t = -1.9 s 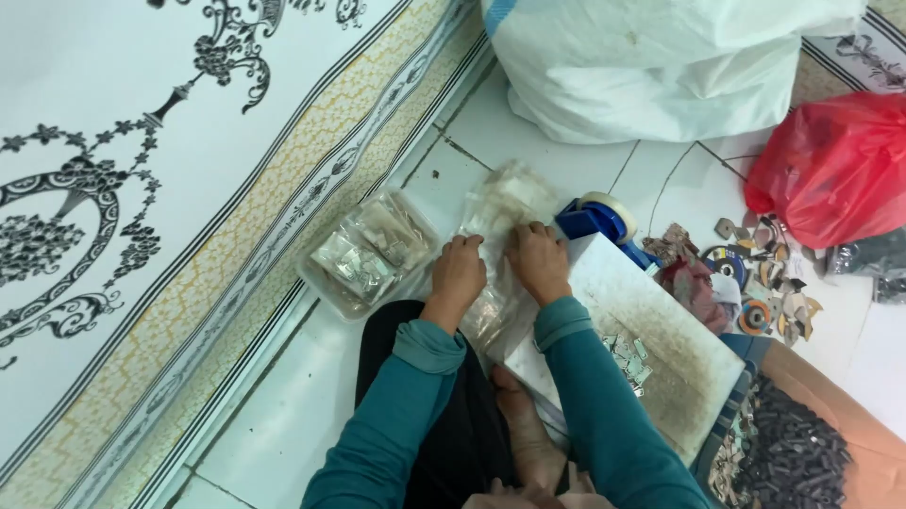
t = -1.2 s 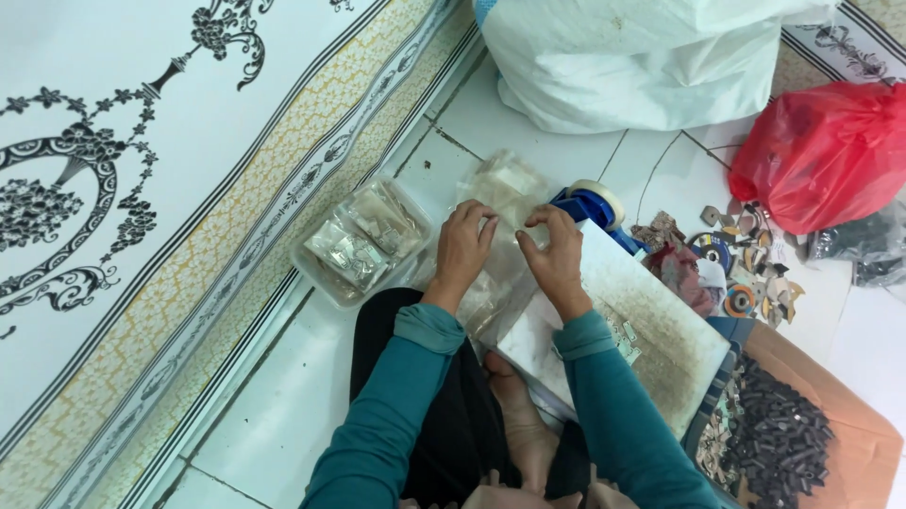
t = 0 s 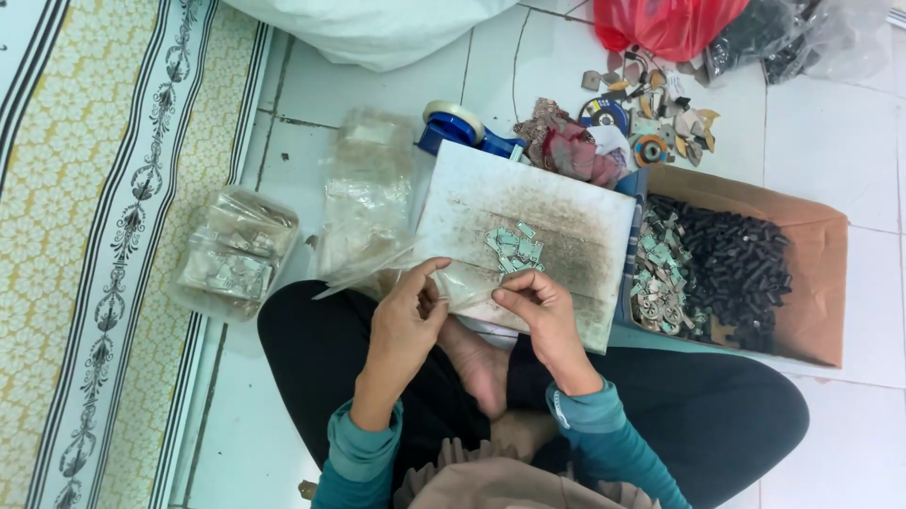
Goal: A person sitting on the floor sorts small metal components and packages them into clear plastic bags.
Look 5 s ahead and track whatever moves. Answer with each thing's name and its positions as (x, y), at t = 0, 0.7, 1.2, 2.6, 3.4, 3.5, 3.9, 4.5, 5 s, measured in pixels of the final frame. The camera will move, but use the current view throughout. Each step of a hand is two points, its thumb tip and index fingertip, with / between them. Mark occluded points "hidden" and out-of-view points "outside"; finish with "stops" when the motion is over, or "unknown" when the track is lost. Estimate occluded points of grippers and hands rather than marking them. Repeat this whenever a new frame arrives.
clear plastic bag: (456, 287) (413, 355) (270, 372) (522, 272) (455, 319) (447, 277) (497, 266) (441, 291) (481, 267)
clear plastic bag: (371, 269) (396, 273) (379, 189) (366, 167) stops
left hand: (442, 304)/(447, 261) (405, 351)/(416, 309) (221, 428)/(191, 371) (502, 254)/(510, 215) (419, 307)/(414, 230) (416, 263)/(428, 186) (467, 256)/(481, 212) (397, 290)/(408, 205) (453, 264)/(463, 211)
right hand: (491, 296)/(500, 291) (435, 302)/(424, 294) (438, 202)/(429, 183) (575, 238)/(583, 229) (504, 242)/(505, 231) (503, 245)/(503, 237) (546, 239)/(549, 226) (489, 236)/(492, 220) (486, 237)/(493, 225)

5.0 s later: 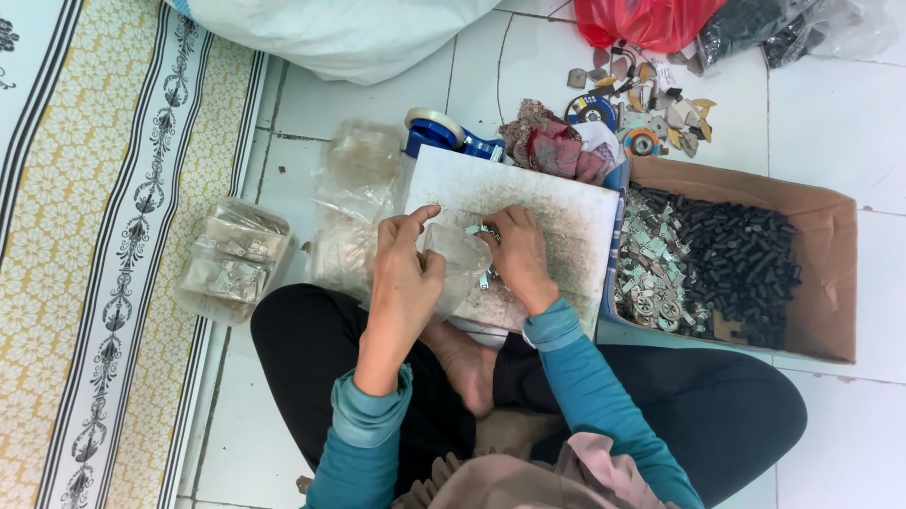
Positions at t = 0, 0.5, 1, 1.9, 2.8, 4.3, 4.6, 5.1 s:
clear plastic bag: (453, 262) (451, 266) (450, 275) (449, 268) (452, 258) (459, 252) (466, 250) (439, 250)
left hand: (425, 260)/(433, 209) (424, 262)/(430, 216) (426, 270)/(430, 226) (425, 264)/(427, 226) (418, 252)/(423, 208) (429, 245)/(438, 188) (435, 239)/(444, 189) (401, 247)/(409, 182)
right hand: (479, 236)/(485, 224) (483, 239)/(496, 229) (487, 246)/(497, 238) (451, 247)/(459, 234) (493, 211)/(498, 205) (544, 239)/(552, 233) (519, 205)/(522, 195) (490, 239)/(492, 233)

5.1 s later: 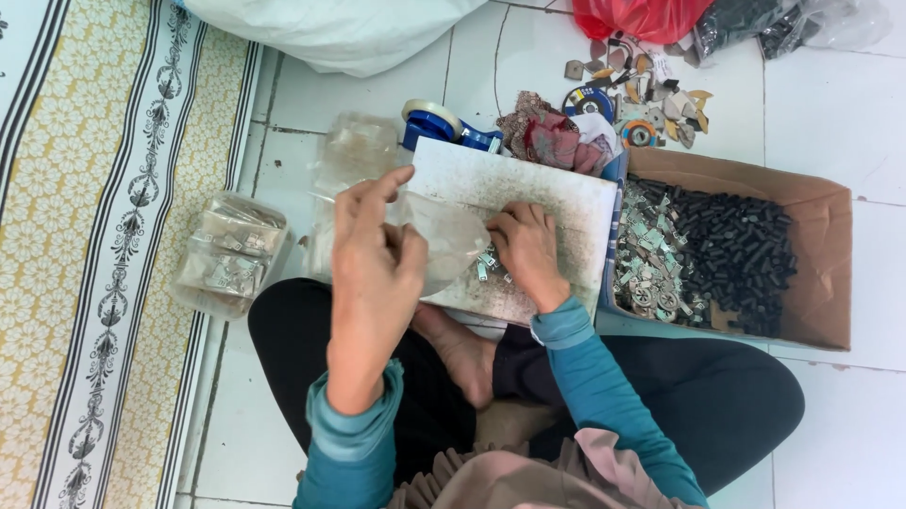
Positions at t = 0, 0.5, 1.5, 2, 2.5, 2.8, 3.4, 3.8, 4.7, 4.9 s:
clear plastic bag: (442, 240) (473, 241) (440, 238) (463, 243) (416, 247) (457, 242) (424, 245) (438, 240) (400, 259) (445, 244)
left hand: (404, 238)/(411, 173) (444, 236)/(451, 188) (410, 239)/(415, 181) (436, 234)/(441, 183) (379, 252)/(375, 178) (433, 237)/(438, 187) (383, 244)/(388, 173) (404, 244)/(406, 183) (357, 261)/(353, 180) (411, 243)/(413, 182)
right hand: (488, 234)/(490, 227) (516, 215)/(525, 211) (492, 239)/(497, 232) (501, 206)/(503, 198) (497, 246)/(497, 238) (516, 226)/(518, 220) (489, 235)/(497, 227) (494, 247)/(501, 246) (492, 252)/(499, 241) (493, 255)/(497, 246)

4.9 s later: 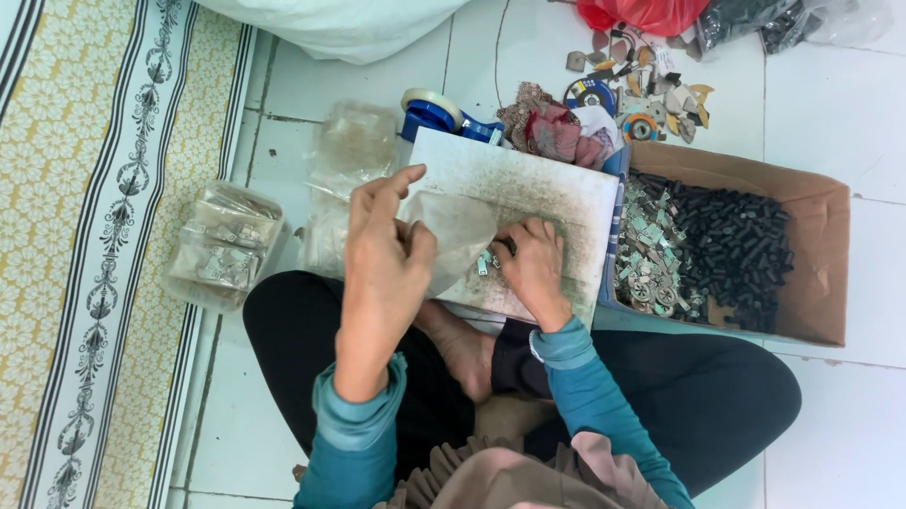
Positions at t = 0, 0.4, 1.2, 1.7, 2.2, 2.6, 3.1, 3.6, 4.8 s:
clear plastic bag: (453, 238) (480, 234) (446, 239) (443, 237) (479, 233) (436, 237) (469, 231) (463, 232) (450, 240)
left hand: (417, 236)/(421, 172) (454, 227)/(461, 178) (411, 236)/(420, 171) (409, 231)/(417, 164) (446, 228)/(457, 170) (398, 245)/(394, 161) (429, 232)/(443, 170) (431, 231)/(439, 173) (405, 243)/(414, 164)
right hand: (495, 247)/(500, 238) (549, 216)/(546, 210) (515, 249)/(521, 229) (522, 244)/(527, 235) (546, 222)/(544, 213) (512, 217)/(515, 205) (493, 242)/(498, 237) (505, 222)/(509, 215) (484, 261)/(488, 254)

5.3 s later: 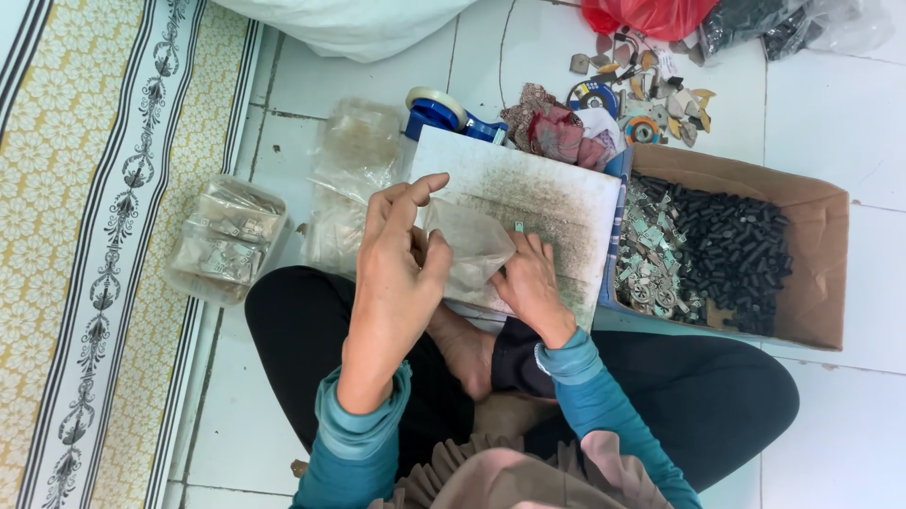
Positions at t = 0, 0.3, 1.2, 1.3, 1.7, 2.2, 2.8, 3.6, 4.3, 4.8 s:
clear plastic bag: (467, 246) (463, 239) (445, 241) (454, 236) (476, 238) (478, 218) (474, 228) (487, 223) (491, 226) (479, 242)
left hand: (431, 242)/(444, 178) (431, 237)/(444, 179) (402, 248)/(402, 171) (418, 235)/(425, 169) (429, 238)/(449, 163) (450, 230)/(460, 175) (432, 225)/(446, 163) (452, 230)/(467, 181) (457, 234)/(474, 178) (433, 237)/(452, 170)
right hand: (485, 266)/(494, 255) (487, 273)/(499, 264) (520, 262)/(523, 242) (517, 279)/(518, 258) (516, 289)/(521, 275) (548, 260)/(562, 254) (541, 220)/(538, 209) (512, 248)/(523, 231) (554, 236)/(567, 230) (534, 213)/(541, 203)

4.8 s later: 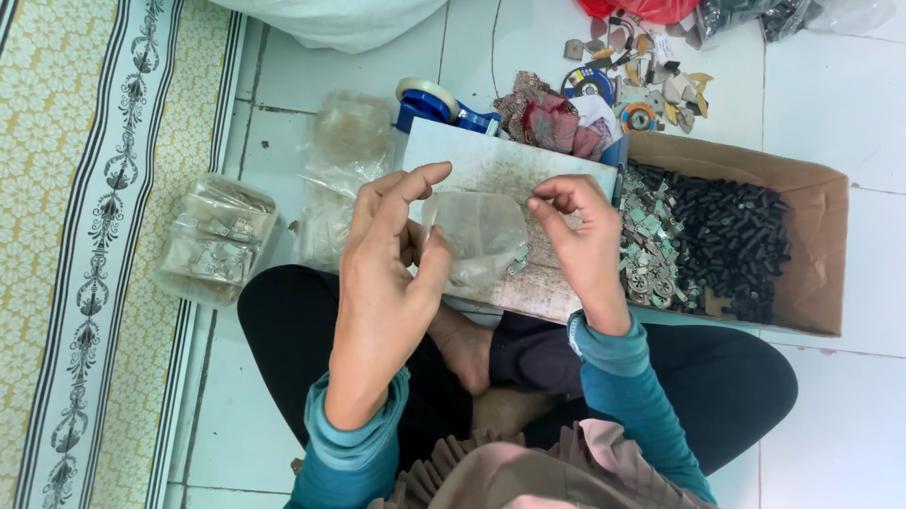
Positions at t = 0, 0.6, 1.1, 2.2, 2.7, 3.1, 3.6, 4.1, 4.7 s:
clear plastic bag: (476, 238) (490, 237) (488, 212) (473, 217) (483, 221) (493, 225) (478, 226) (484, 236) (505, 214)
left hand: (428, 234)/(446, 165) (445, 231)/(466, 166) (454, 229)/(469, 174) (440, 226)/(453, 167) (448, 233)/(459, 173) (458, 234)/(472, 176) (436, 225)/(449, 166) (437, 237)/(455, 166) (468, 223)/(484, 165)
right hand: (529, 205)/(536, 195) (528, 239)/(526, 233) (538, 223)/(544, 215) (496, 257)/(506, 242) (522, 233)/(529, 228) (532, 211)/(539, 193) (514, 257)/(522, 242) (527, 252)/(532, 245) (571, 218)/(576, 209)

